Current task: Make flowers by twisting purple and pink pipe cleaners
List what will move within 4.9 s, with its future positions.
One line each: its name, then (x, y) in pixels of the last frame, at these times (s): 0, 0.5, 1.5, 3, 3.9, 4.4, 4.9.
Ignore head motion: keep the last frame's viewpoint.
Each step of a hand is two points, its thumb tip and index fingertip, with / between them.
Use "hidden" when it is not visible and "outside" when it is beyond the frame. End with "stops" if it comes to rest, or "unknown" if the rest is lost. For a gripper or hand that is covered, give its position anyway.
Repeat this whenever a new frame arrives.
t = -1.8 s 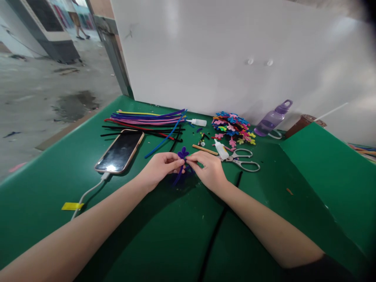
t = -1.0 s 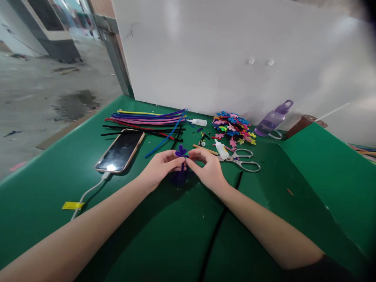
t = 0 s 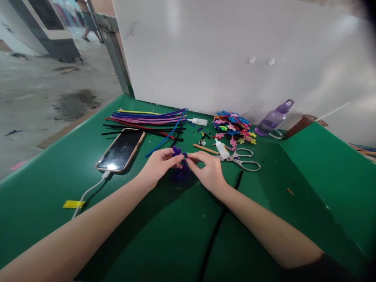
left hand: (185, 157)/(184, 157) (184, 157)/(183, 160) (185, 158)/(185, 158) (185, 159)/(184, 163) (182, 156)/(179, 163) (186, 161)/(186, 160) (185, 158)/(181, 164)
right hand: (190, 160)/(186, 158) (191, 161)/(183, 158) (188, 160)/(187, 163) (185, 163)/(188, 168) (184, 165)/(186, 170) (189, 162)/(187, 168) (181, 169)/(186, 172)

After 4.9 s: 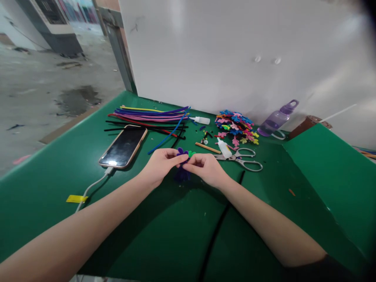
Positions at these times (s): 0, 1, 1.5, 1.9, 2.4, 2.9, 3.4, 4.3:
purple pipe cleaner flower with green leaves: (184, 155) (190, 151) stops
left hand: (188, 157)/(183, 162) (190, 157)/(188, 152) (189, 157)/(188, 155) stops
right hand: (184, 167)/(189, 170) (192, 152)/(193, 158) (193, 154)/(190, 162) stops

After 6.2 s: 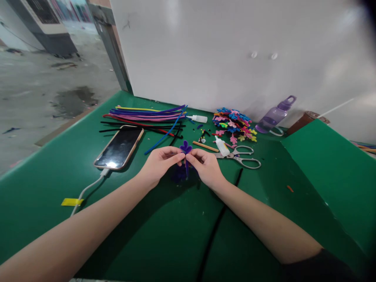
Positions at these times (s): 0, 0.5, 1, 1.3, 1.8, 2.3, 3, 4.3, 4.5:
purple pipe cleaner flower with green leaves: (186, 151) (182, 149) (181, 152) (178, 149) (180, 152) (182, 154) (187, 149) stops
left hand: (184, 156)/(184, 156) (179, 149)/(180, 150) (186, 156)/(184, 153) (182, 151)/(185, 151) (184, 155)/(187, 152) (183, 153)/(179, 161) (187, 162)/(184, 165) (180, 155)/(180, 153) (179, 156)/(179, 154)
right hand: (187, 156)/(186, 161) (186, 157)/(183, 161) (185, 163)/(183, 166) (187, 157)/(187, 157) (188, 154)/(186, 156) (185, 157)/(184, 161) (189, 153)/(189, 154) (188, 155)/(189, 159) (188, 155)/(189, 159)

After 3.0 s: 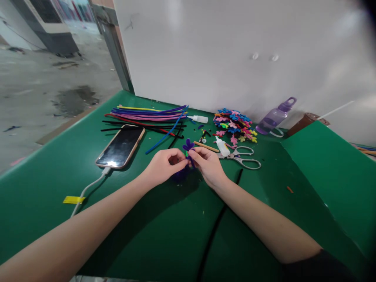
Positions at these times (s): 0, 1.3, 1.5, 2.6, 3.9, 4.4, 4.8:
left hand: (188, 162)/(185, 165) (181, 154)/(181, 152) (180, 155)/(180, 154) (185, 153)/(184, 155) (187, 160)/(184, 158) (186, 155)/(186, 157) (186, 156)/(184, 157)
right hand: (191, 152)/(190, 154) (189, 155)/(190, 158) (189, 155)/(190, 159) (187, 157)/(188, 159) (188, 157)/(189, 163) (190, 154)/(191, 159) (188, 156)/(188, 163)

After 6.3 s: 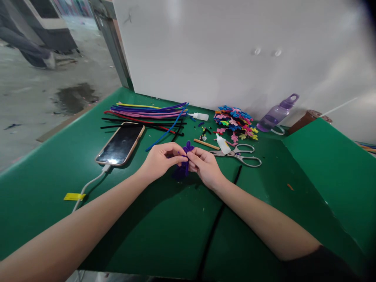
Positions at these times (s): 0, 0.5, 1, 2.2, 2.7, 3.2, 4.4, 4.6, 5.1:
purple pipe cleaner flower with green leaves: (188, 151) (188, 149) (188, 150) (183, 149) (182, 148) (182, 153) (181, 152) (182, 150) (179, 150)
left hand: (187, 159)/(184, 157) (186, 156)/(183, 153) (185, 153)/(183, 155) (183, 149)/(182, 152) (186, 156)/(186, 154) (186, 156)/(184, 156) (184, 153)/(185, 154) (181, 146)/(183, 141) (187, 155)/(184, 157)
right hand: (190, 153)/(191, 160) (189, 152)/(190, 158) (186, 157)/(188, 159) (186, 154)/(183, 159) (187, 153)/(186, 159) (186, 154)/(187, 163) (186, 151)/(187, 162) (190, 150)/(192, 156) (188, 161)/(188, 159)

